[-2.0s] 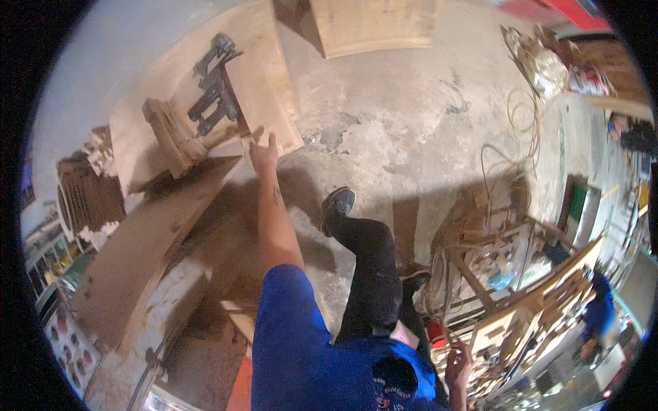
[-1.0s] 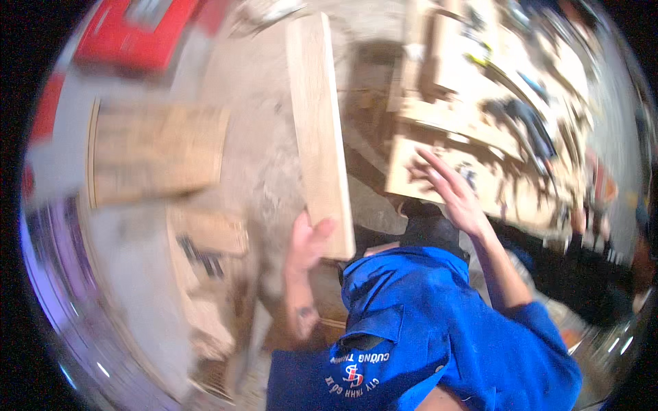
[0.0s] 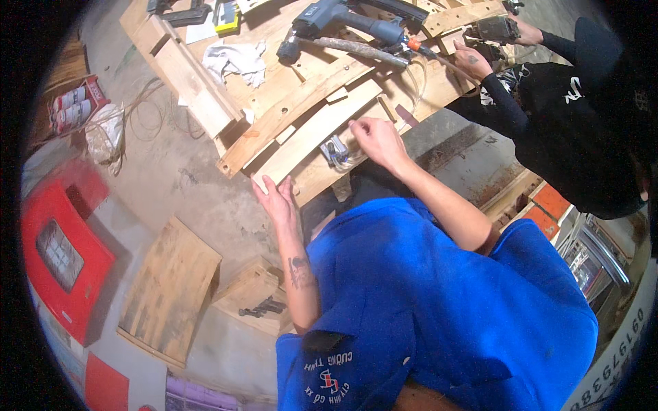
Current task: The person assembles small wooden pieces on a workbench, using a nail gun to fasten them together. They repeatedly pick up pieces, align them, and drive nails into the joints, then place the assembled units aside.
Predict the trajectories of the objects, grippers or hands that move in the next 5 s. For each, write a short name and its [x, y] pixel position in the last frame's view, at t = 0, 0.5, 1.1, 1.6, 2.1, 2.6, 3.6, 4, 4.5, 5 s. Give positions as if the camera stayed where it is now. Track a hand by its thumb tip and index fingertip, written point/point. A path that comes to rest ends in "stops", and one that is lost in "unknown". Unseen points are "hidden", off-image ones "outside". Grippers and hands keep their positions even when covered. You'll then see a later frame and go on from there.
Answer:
small slotted wooden block: hidden hidden hidden hidden hidden [272, 115] [295, 134] [362, 113] [372, 89] [358, 90]
small slotted wooden block: hidden hidden hidden hidden hidden [282, 77] [292, 97] stops
left hand: [263, 174]/[258, 169] [269, 163]/[251, 170] [273, 162]/[253, 173] [270, 173]/[244, 186] [273, 233]/[254, 235] [270, 200]/[249, 190] [300, 137]/[273, 129] [340, 110]/[358, 98] [342, 130]/[318, 122] [369, 130]/[349, 116]
right hand: [352, 124]/[356, 130] [351, 102]/[356, 117] [379, 62]/[384, 66] outside outside [286, 130]/[255, 73] [347, 150]/[337, 87] [379, 129]/[362, 93] [387, 98]/[375, 85] [375, 100]/[361, 90]

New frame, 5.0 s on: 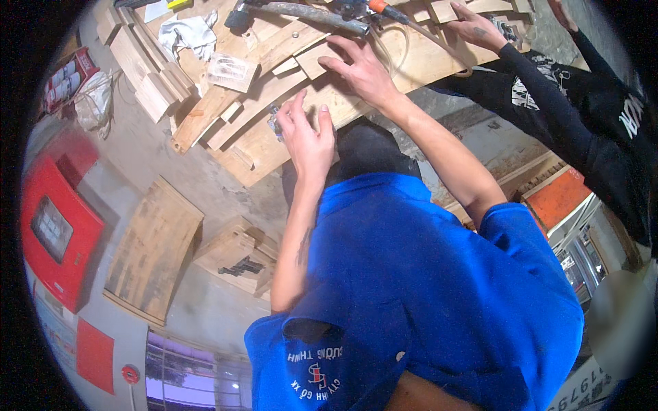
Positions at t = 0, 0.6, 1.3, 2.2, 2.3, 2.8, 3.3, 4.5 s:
small slotted wooden block: [318, 60] [318, 56] [328, 55] [321, 62] [318, 63] [313, 68] [333, 58] [324, 58]
blue-gray pneumatic nail gun: [344, 4] [344, 4] [344, 4] [362, 31] [358, 36] [358, 35] [359, 40] [373, 56]
left hand: [323, 107]/[301, 91] [317, 82]/[315, 62] [330, 78]/[322, 56] [349, 84]/[328, 56] [348, 79]/[322, 53] [352, 78]/[318, 66] [369, 91]/[353, 73] [373, 118]/[361, 104]
right hand: [340, 71]/[320, 59] [335, 72]/[317, 60] [349, 55]/[336, 15] [357, 72]/[362, 49] [355, 69]/[361, 50] [345, 67]/[362, 52] [351, 75]/[365, 61] [364, 95]/[371, 76]

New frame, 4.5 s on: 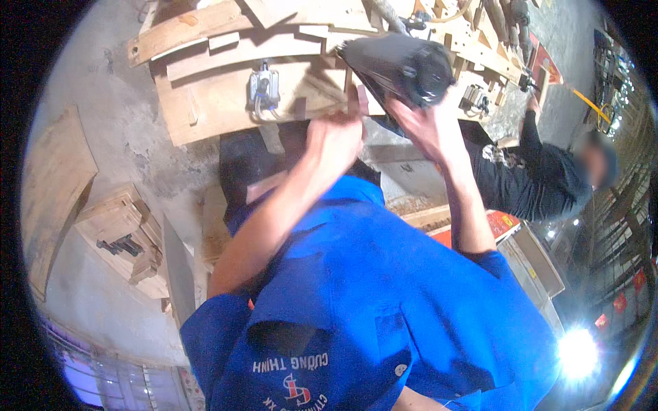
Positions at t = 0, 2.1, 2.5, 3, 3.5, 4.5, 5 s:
small slotted wooden block: [273, 8] [273, 8] [243, 14] [177, 66] [183, 64] [190, 63] [197, 62]
blue-gray pneumatic nail gun: [397, 70] [396, 137] [389, 129] [383, 121] [382, 123] [385, 124] [288, 48]
left hand: [354, 122]/[346, 103] [272, 33]/outside [256, 40]/outside [193, 60]/[121, 71] [208, 52]/[140, 62] [197, 81]/[183, 60] [200, 79]/[189, 57]
right hand: [387, 98]/[396, 86] [396, 161]/[396, 146] [386, 159]/[389, 141] [380, 150]/[381, 133] [375, 154]/[378, 136] [353, 156]/[362, 134] [241, 94]/[258, 62]

